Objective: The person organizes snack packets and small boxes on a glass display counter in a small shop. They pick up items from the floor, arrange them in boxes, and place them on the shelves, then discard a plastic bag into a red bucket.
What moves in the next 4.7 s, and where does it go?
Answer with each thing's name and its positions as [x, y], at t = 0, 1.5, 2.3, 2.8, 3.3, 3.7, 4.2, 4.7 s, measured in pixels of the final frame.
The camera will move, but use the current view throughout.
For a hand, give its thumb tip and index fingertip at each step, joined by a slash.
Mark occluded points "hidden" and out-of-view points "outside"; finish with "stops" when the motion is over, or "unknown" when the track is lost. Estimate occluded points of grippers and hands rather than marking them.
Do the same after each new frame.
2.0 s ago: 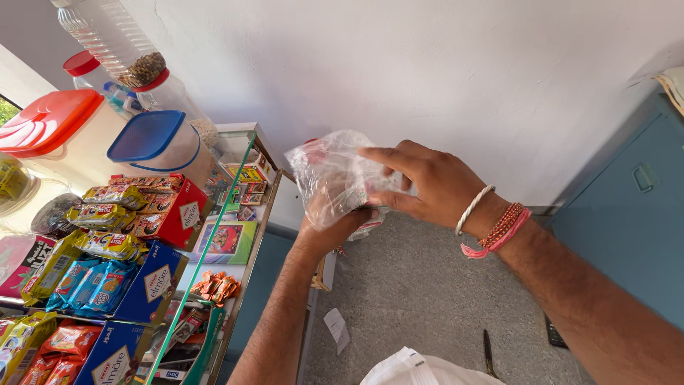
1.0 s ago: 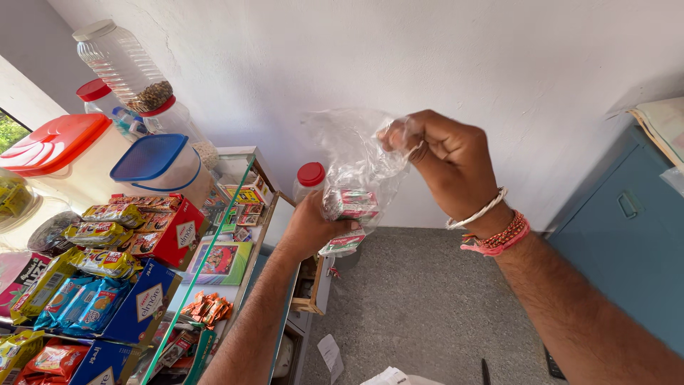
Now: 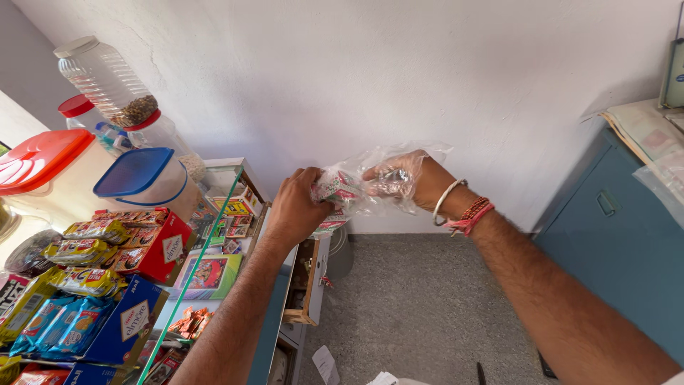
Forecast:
clear plastic bag of small boxes: [363, 187] [370, 183] [364, 195] [359, 191] [360, 198] [354, 194] [373, 209] [371, 233]
green and red BAT box: hidden [364, 188] [368, 189] [375, 182] [373, 192] [372, 191] [367, 142] [351, 170]
left hand: [334, 207]/[320, 175] [343, 194]/[330, 161] [347, 191]/[343, 178] [349, 177]/[345, 179] [345, 176]/[340, 188] [337, 182]/[332, 186] [358, 192]/[334, 148] [358, 190]/[334, 141]
right hand: [375, 193]/[371, 181] [369, 177]/[370, 147] [377, 179]/[372, 162] [372, 185]/[371, 162] [372, 205]/[354, 165] [383, 195]/[373, 165] [373, 152]/[392, 126] [356, 205]/[368, 153]

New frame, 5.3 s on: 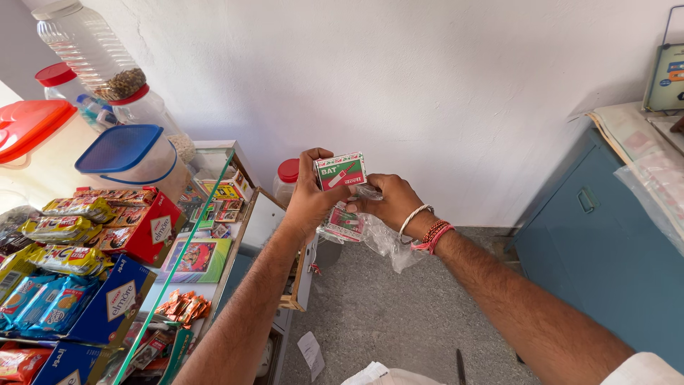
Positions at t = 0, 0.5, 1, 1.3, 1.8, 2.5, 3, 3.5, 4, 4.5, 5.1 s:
clear plastic bag of small boxes: [366, 225] [346, 219] [287, 208] [246, 219] [234, 223] [252, 233] [276, 242] [257, 249] [259, 232] [218, 222] [203, 214]
green and red BAT box: [341, 171] [306, 169] [221, 183] [71, 225] outside hidden hidden hidden hidden hidden hidden
left hand: [352, 188]/[330, 155] [312, 172]/[296, 161] [224, 187]/[206, 183] [64, 231]/[56, 236] outside [174, 240]/[180, 231] [252, 233]/[272, 235] [246, 251]/[260, 258] [247, 236]/[253, 246] [217, 227]/[205, 231] [182, 235]/[181, 236]
right hand: [347, 212]/[358, 193] [345, 189]/[359, 199] [295, 175]/[306, 185] [253, 183]/[267, 191] [243, 193]/[254, 195] [258, 207]/[268, 209] [297, 251]/[313, 228] [282, 231]/[280, 238] [262, 226]/[276, 230] [221, 221]/[239, 223] [164, 227]/[181, 220]

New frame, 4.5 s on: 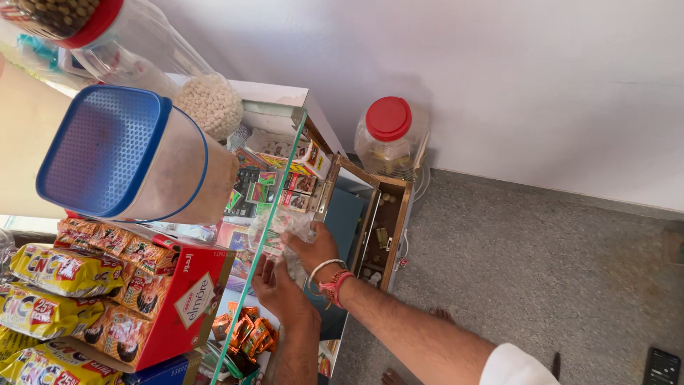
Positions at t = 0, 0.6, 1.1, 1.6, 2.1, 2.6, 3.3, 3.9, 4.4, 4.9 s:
clear plastic bag of small boxes: [281, 235] [253, 227] [230, 221] stops
left hand: [280, 260]/[263, 255] [232, 251]/[232, 241] [286, 262]/[294, 242] outside outside unknown
right hand: [285, 236]/[310, 225] [209, 223]/[232, 203] [295, 253]/[298, 235] outside outside unknown

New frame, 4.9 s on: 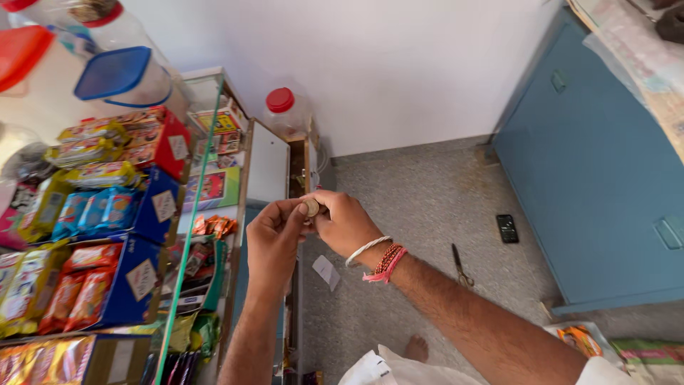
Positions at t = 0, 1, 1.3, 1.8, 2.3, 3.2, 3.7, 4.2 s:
coin: [310, 207] [294, 144] hidden hidden hidden hidden hidden hidden
left hand: [301, 208]/[303, 205] [295, 145]/[295, 142] [295, 165]/[299, 162] [295, 182]/[299, 178] [296, 179]/[299, 175] [243, 120]/[239, 100] [154, 146]/[126, 131] [142, 166]/[122, 164]
right hand: [311, 212]/[301, 201] [297, 145]/[293, 145] [301, 169]/[297, 170] [291, 186]/[298, 194] [287, 162]/[293, 176] [245, 104]/[248, 99] [196, 135]/[202, 113] [177, 137]/[185, 113]

